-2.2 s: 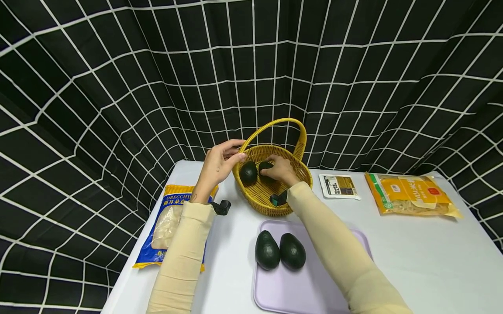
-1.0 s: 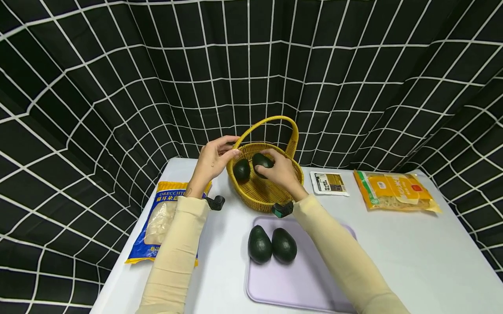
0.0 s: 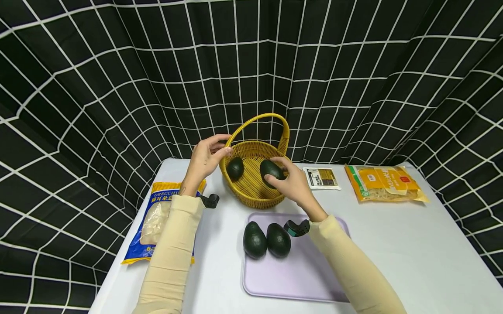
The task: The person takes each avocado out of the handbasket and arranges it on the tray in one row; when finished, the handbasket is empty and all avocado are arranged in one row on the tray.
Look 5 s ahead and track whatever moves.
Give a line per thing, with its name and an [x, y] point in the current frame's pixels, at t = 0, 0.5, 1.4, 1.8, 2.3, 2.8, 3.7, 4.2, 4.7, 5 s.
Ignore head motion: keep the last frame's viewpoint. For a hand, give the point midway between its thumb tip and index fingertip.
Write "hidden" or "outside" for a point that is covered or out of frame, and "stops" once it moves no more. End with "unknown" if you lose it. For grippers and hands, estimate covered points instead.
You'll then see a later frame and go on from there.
dark green avocado: [272, 173] [281, 184] [298, 209] [301, 220] [302, 231] [301, 233] [300, 234] stops
right hand: [273, 168] [283, 178] [300, 202] [304, 213] [305, 224] [305, 225] [308, 224] [310, 220] [310, 207] [304, 199]

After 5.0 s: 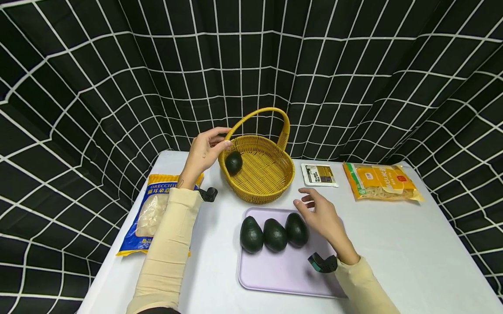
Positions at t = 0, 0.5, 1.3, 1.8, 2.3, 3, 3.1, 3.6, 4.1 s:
right hand: [302, 196] [288, 178] [270, 161] [262, 160] [253, 158] [246, 158] [245, 157] [241, 155] [239, 156]

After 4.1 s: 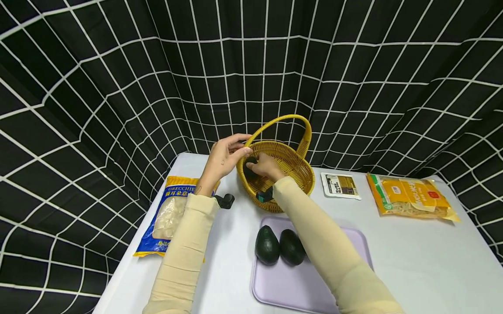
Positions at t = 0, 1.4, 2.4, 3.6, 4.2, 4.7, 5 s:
dark green avocado: [251, 168] [250, 166] [256, 170] [274, 176] [289, 187] [301, 197] [313, 204]
right hand: [257, 162] [253, 164] [257, 165] [274, 169] [289, 179] [301, 188] [313, 195]

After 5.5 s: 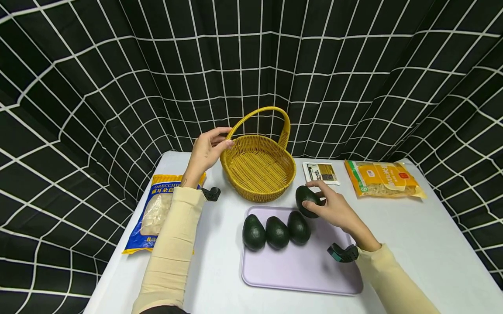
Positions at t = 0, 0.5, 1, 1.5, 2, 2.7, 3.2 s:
dark green avocado: [307, 201] [314, 211] [321, 221] [323, 230] [322, 233] stops
right hand: [310, 194] [316, 203] [323, 213] [326, 221] stops

